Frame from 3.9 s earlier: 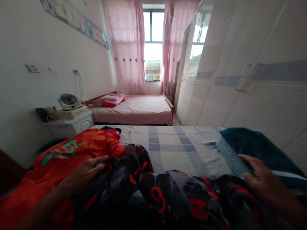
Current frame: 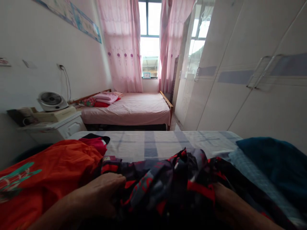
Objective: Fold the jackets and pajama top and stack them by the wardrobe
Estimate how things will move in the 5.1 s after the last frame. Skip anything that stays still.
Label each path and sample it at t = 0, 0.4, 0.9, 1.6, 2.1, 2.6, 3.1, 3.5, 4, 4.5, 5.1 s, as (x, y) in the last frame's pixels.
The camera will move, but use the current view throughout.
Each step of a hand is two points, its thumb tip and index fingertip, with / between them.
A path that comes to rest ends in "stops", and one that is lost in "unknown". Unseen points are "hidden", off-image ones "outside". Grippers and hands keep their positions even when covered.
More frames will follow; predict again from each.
black jacket with red numbers: (166, 192) (167, 196) (160, 173) (162, 191) (166, 210) (167, 217) (161, 209) (163, 216) (176, 222) (157, 198) (153, 205)
left hand: (114, 205)/(125, 189) (117, 204)/(130, 203) (132, 133)/(131, 124) (152, 210)/(156, 187) outside outside (137, 201)/(138, 186) (174, 172)/(173, 154) (163, 179)/(158, 156) (136, 225)/(139, 212) (127, 225)/(136, 213)
right hand: (209, 202)/(195, 193) (201, 175)/(198, 185) (183, 115)/(182, 110) (219, 180)/(216, 166) unknown

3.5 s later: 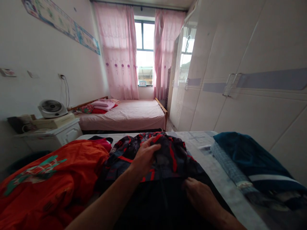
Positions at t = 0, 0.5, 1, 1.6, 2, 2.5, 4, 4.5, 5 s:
black jacket with red numbers: (158, 182) (165, 174) (155, 178) (152, 183) (149, 180) (153, 179) (157, 185) (155, 176) (156, 177)
left hand: (164, 148)/(163, 140) (157, 152)/(154, 142) (140, 194)/(141, 189) (133, 193)/(139, 187) (106, 178)/(103, 180) (94, 150)/(97, 147) (161, 178)/(164, 169) unknown

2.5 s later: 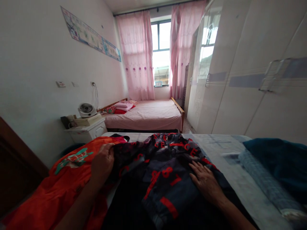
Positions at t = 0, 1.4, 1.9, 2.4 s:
black jacket with red numbers: (166, 182) (168, 190) (167, 179) (169, 180)
left hand: (113, 147)/(115, 145) (174, 182)/(177, 174) unknown
right hand: (191, 174)/(188, 164) (164, 130)/(163, 130) (186, 168)/(184, 165) (196, 181)/(192, 171)

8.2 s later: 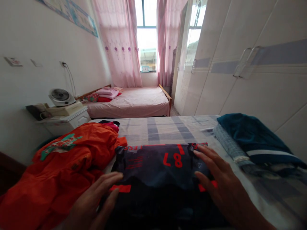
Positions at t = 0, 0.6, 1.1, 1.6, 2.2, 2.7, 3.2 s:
black jacket with red numbers: (162, 187) (161, 181) (162, 182) (161, 178) (160, 175) (194, 175) (208, 178)
left hand: (123, 189)/(128, 170) (149, 192)/(152, 172) (127, 185)/(127, 172) (117, 176)/(113, 174) (123, 166)/(127, 156) (205, 159)/(191, 132) (207, 160)/(212, 152)
right hand: (196, 173)/(193, 155) (168, 177)/(165, 159) (191, 167)/(194, 156) (178, 162)/(180, 149) (162, 161)/(162, 148) (190, 193)/(181, 182) unknown

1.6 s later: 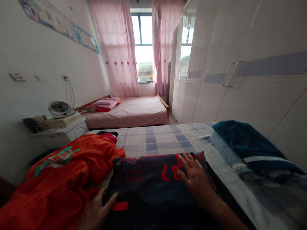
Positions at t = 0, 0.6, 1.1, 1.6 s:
black jacket with red numbers: (161, 190) (160, 187) (193, 185) (207, 188)
left hand: (115, 190)/(111, 188) (121, 178)/(125, 168) (201, 167)/(187, 141) (205, 168)/(209, 160)
right hand: (177, 172)/(178, 158) (161, 171)/(160, 157) (190, 206)/(181, 193) unknown

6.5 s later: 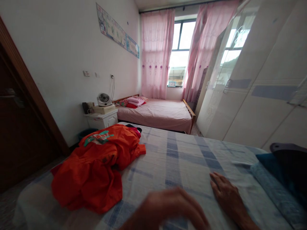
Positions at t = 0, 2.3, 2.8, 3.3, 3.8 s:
orange jacket with green print: (98, 163) (191, 187) (214, 203) (189, 177) (176, 177)
left hand: (166, 187)/(171, 174) (146, 177)/(154, 163) (170, 176)/(174, 155) (140, 137)/(142, 135) (160, 184)/(157, 163)
right hand: (212, 181)/(209, 174) (232, 187)/(224, 178) unknown

